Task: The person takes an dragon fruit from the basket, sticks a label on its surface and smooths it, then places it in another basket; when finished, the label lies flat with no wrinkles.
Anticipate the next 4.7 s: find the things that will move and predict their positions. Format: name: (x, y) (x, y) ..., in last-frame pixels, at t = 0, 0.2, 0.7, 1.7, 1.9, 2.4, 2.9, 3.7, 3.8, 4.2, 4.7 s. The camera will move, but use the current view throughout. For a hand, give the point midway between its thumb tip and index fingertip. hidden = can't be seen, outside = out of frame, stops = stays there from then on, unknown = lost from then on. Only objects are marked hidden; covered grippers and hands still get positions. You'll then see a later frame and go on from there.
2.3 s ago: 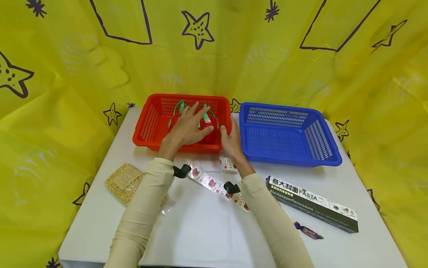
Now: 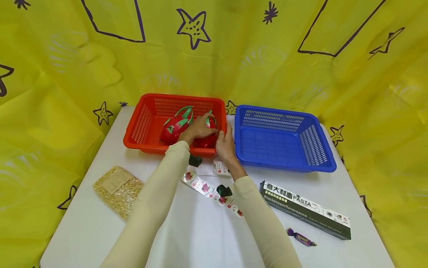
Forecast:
red dragon fruit with green tips: (207, 132) (206, 133) (203, 130) (199, 123) (198, 126) (197, 145) (196, 170) (193, 187) (193, 187) (198, 184) (198, 184)
left hand: (219, 123) (218, 123) (214, 118) (209, 108) (209, 111) (208, 132) (208, 157) (206, 173) (206, 171) (211, 170) (208, 167)

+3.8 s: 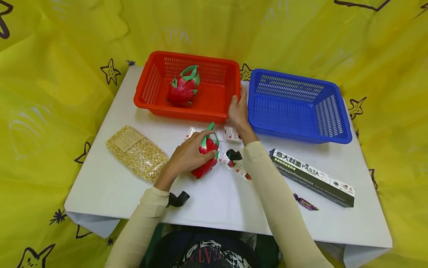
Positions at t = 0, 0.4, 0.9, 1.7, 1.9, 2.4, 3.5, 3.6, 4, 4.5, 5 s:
white dragon fruit sticker label: (228, 162) (228, 162) (228, 162) (228, 162) (228, 162) (229, 156) (232, 160) (234, 159) (238, 153) (224, 157) (218, 158)
strip of sticker labels: (223, 159) (223, 159) (223, 159) (223, 159) (223, 159) (223, 159) (223, 159) (223, 159) (227, 150) stops
left hand: (217, 141) (222, 140) (219, 137) (219, 133) stops
right hand: (242, 88) (242, 88) (240, 88) (235, 138) (229, 151) (228, 155) (231, 153) (233, 152) (244, 146) (230, 148) (224, 149)

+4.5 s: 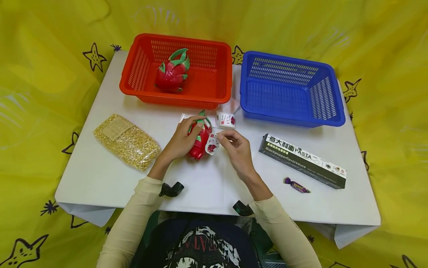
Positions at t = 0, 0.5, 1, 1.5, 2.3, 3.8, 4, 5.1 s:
white dragon fruit sticker label: (212, 144) (207, 146) (207, 147) (207, 145) (194, 141) (198, 137) stops
left hand: (207, 121) (207, 121) (209, 125) (209, 126) (195, 122) (199, 126) (198, 123) (200, 126)
right hand: (221, 136) (216, 137) (214, 132) (213, 137) (202, 137) (201, 136) (201, 135) (205, 134)

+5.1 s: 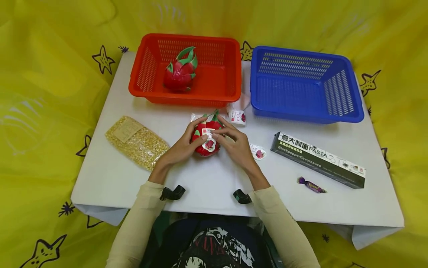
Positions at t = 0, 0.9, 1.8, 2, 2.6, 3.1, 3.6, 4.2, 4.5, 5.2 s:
red dragon fruit with green tips: (207, 137) (206, 136) (207, 143) (212, 142) (244, 150) (281, 158) (305, 110) (287, 89) (279, 88) (275, 91)
white dragon fruit sticker label: (209, 140) (207, 139) (212, 145) (220, 145) (254, 154) (293, 161) (315, 112) (287, 89) (280, 91) (274, 95)
left hand: (210, 126) (208, 126) (205, 130) (208, 128) (241, 109) (270, 91) (270, 78) (267, 75) stops
right hand: (216, 134) (212, 137) (207, 137) (213, 137) (248, 144) (285, 152) (308, 106) (282, 87) (276, 87) (271, 90)

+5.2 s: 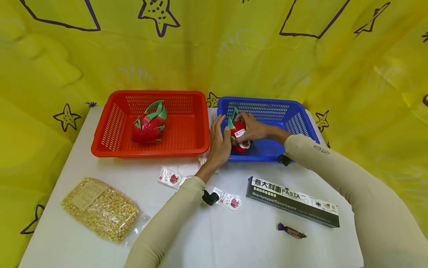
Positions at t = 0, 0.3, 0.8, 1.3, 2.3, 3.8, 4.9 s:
white dragon fruit sticker label: (241, 136) (241, 134) (244, 134) (256, 138) hidden (251, 137) (251, 137)
left hand: (230, 121) (230, 121) (232, 121) (235, 122) (236, 126) (232, 137) (173, 167)
right hand: (238, 131) (238, 131) (240, 131) (244, 127) (245, 126) (244, 123) (218, 171)

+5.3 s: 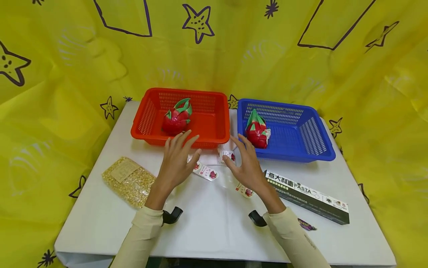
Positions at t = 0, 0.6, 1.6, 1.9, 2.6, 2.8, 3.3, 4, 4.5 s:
red dragon fruit with green tips: (177, 119) (177, 119) (178, 120) (177, 121) (178, 123) (180, 120) (186, 126) (189, 185) (192, 177)
left hand: (202, 144) (206, 125) (191, 111) (190, 113) (187, 113) (187, 107) (190, 112) (195, 170) (198, 160)
right hand: (230, 147) (228, 118) (229, 116) (228, 116) (228, 116) (229, 116) (228, 115) (230, 116) (224, 118)

